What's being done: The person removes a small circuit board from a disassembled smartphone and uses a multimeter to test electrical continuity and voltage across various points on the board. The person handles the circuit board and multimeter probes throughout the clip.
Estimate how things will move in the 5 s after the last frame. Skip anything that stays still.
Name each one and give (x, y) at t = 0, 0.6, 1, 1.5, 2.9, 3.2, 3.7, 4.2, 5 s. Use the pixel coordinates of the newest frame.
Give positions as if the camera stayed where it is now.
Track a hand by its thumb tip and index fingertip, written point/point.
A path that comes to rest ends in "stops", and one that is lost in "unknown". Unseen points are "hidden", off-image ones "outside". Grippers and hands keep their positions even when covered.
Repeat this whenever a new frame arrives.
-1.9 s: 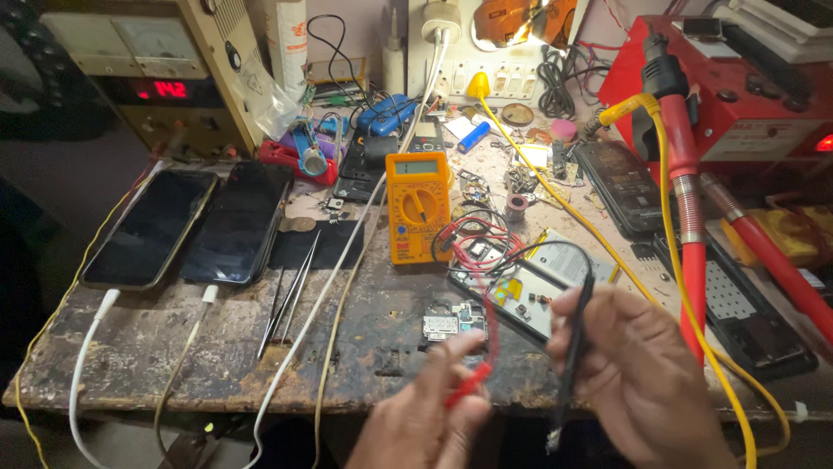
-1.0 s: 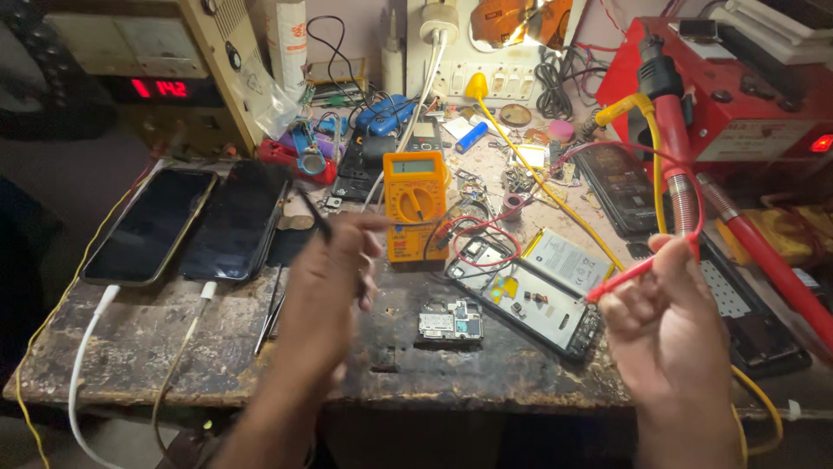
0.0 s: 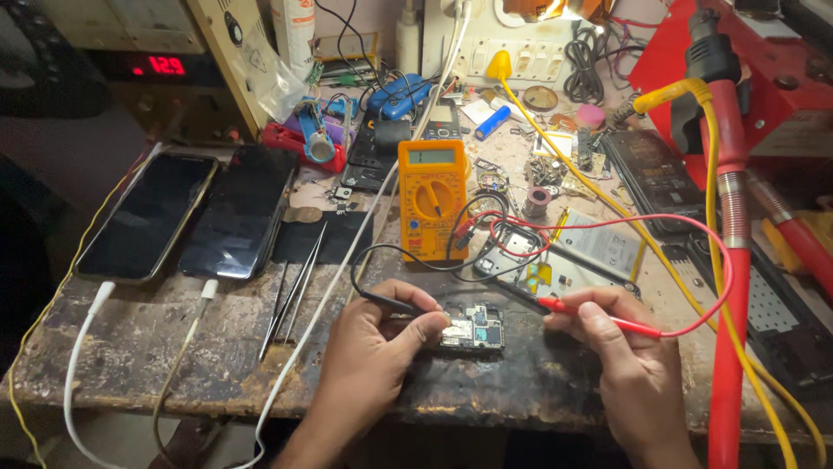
red multimeter probe: (601, 318) (553, 351) (592, 342) (570, 331) (543, 321) (540, 322) (548, 309) (559, 299) (551, 322)
right hand: (591, 308)/(567, 304) (519, 340)/(523, 339) (584, 331)/(552, 292) (562, 340)/(551, 318) (533, 324)/(533, 313) (531, 323)/(531, 313) (540, 306)/(538, 304) (524, 307)/(533, 291) (510, 326)/(514, 312)

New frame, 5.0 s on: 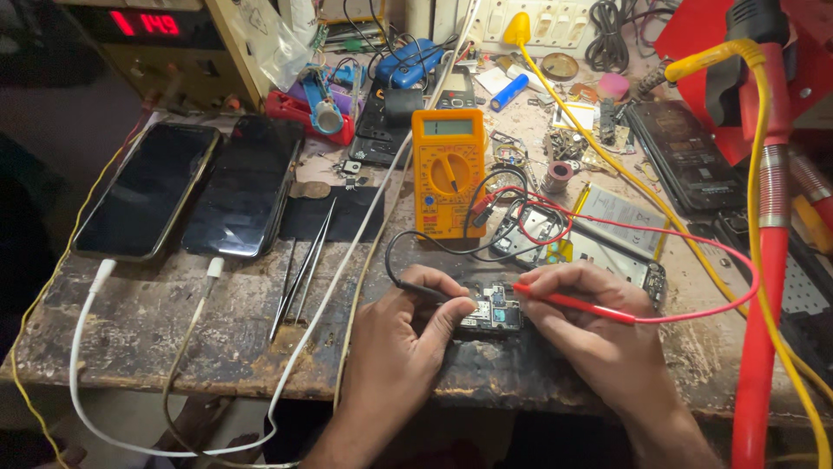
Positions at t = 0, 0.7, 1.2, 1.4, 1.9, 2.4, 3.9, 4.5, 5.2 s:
red multimeter probe: (575, 304) (558, 304) (563, 302) (585, 296) (571, 284) (571, 266) (559, 268) stops
right hand: (530, 307)/(535, 292) (518, 308)/(519, 299) (523, 300)/(515, 281) (532, 300)/(527, 283) (528, 306)/(547, 283) (526, 297)/(526, 273) stops

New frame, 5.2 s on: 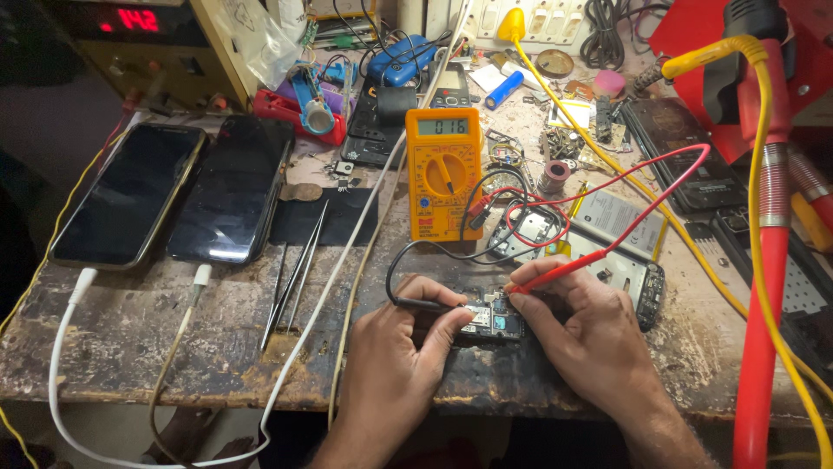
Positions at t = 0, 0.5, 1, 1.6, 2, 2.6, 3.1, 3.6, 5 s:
red multimeter probe: (558, 271) (558, 273) (556, 280) (558, 281) (557, 283) (555, 285) stops
right hand: (519, 300)/(520, 279) (517, 299)/(518, 279) (514, 310)/(515, 289) (515, 310)/(516, 290) (515, 314)/(516, 297) (514, 313)/(512, 297) (514, 313)/(509, 291) (516, 315)/(515, 301) (513, 314)/(509, 300)

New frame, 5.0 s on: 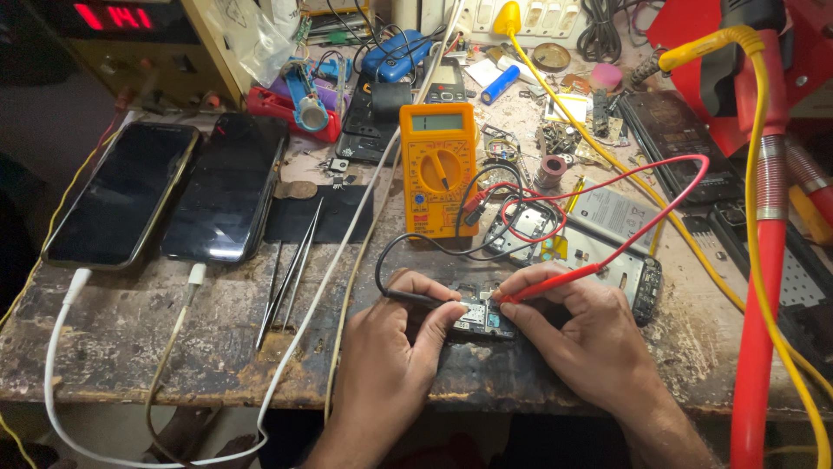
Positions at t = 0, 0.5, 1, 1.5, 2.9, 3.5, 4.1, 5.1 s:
red multimeter probe: (549, 283) (547, 285) (548, 285) (547, 287) (566, 288) (560, 294) stops
right hand: (511, 309)/(507, 295) (506, 310)/(503, 299) (508, 310)/(504, 298) (507, 311)/(504, 298) (522, 309)/(524, 296) stops

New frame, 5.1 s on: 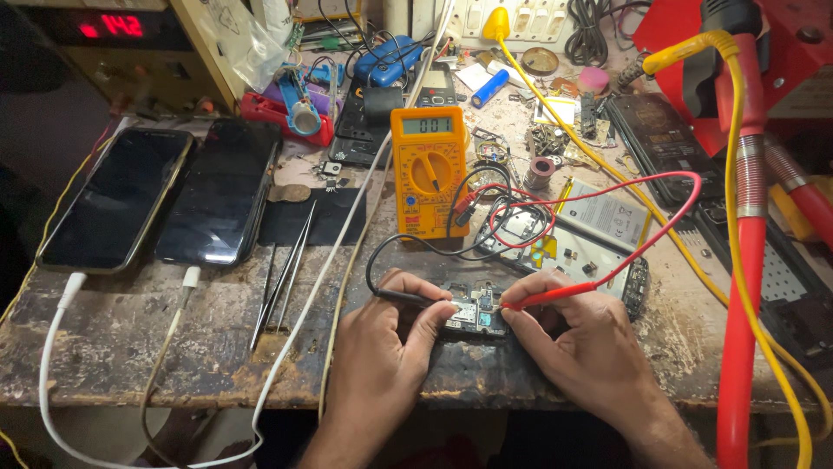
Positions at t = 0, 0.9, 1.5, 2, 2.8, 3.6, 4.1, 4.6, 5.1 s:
red multimeter probe: (549, 296) (567, 287) (560, 288) (555, 293) (554, 294) (570, 278) (570, 289) (552, 279) (545, 281)
left hand: (448, 304)/(439, 303) (448, 306)/(438, 307) (448, 306)/(439, 305) (449, 306)/(439, 304) (449, 306)/(439, 305) (438, 297)/(426, 296) (441, 299)/(420, 302) (444, 299)/(430, 301) (443, 300)/(431, 300)
right hand: (511, 312)/(511, 297) (525, 312)/(527, 300) (520, 311)/(522, 297) (513, 309)/(512, 300) (514, 312)/(512, 302) (523, 308)/(523, 286) (524, 319)/(521, 294) (506, 301)/(505, 279) (506, 303)/(506, 279)

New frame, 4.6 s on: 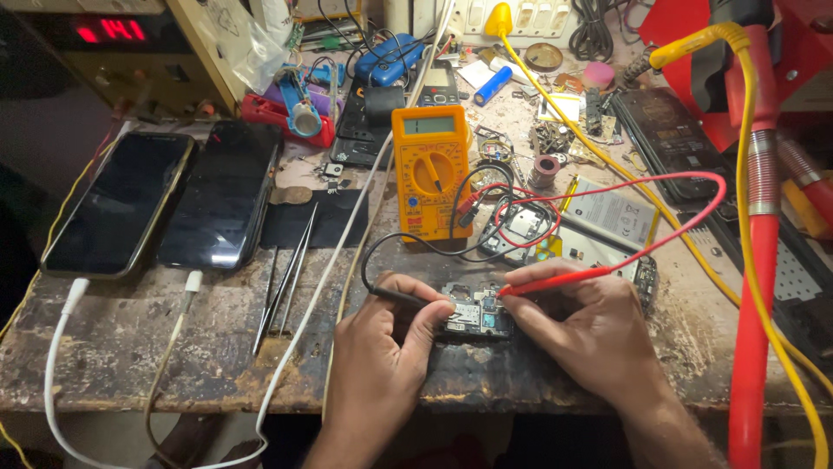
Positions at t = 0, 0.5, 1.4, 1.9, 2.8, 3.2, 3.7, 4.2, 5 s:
right hand: (509, 303)/(508, 281) (509, 305)/(509, 281) (504, 305)/(501, 289) (501, 314)/(500, 303) stops

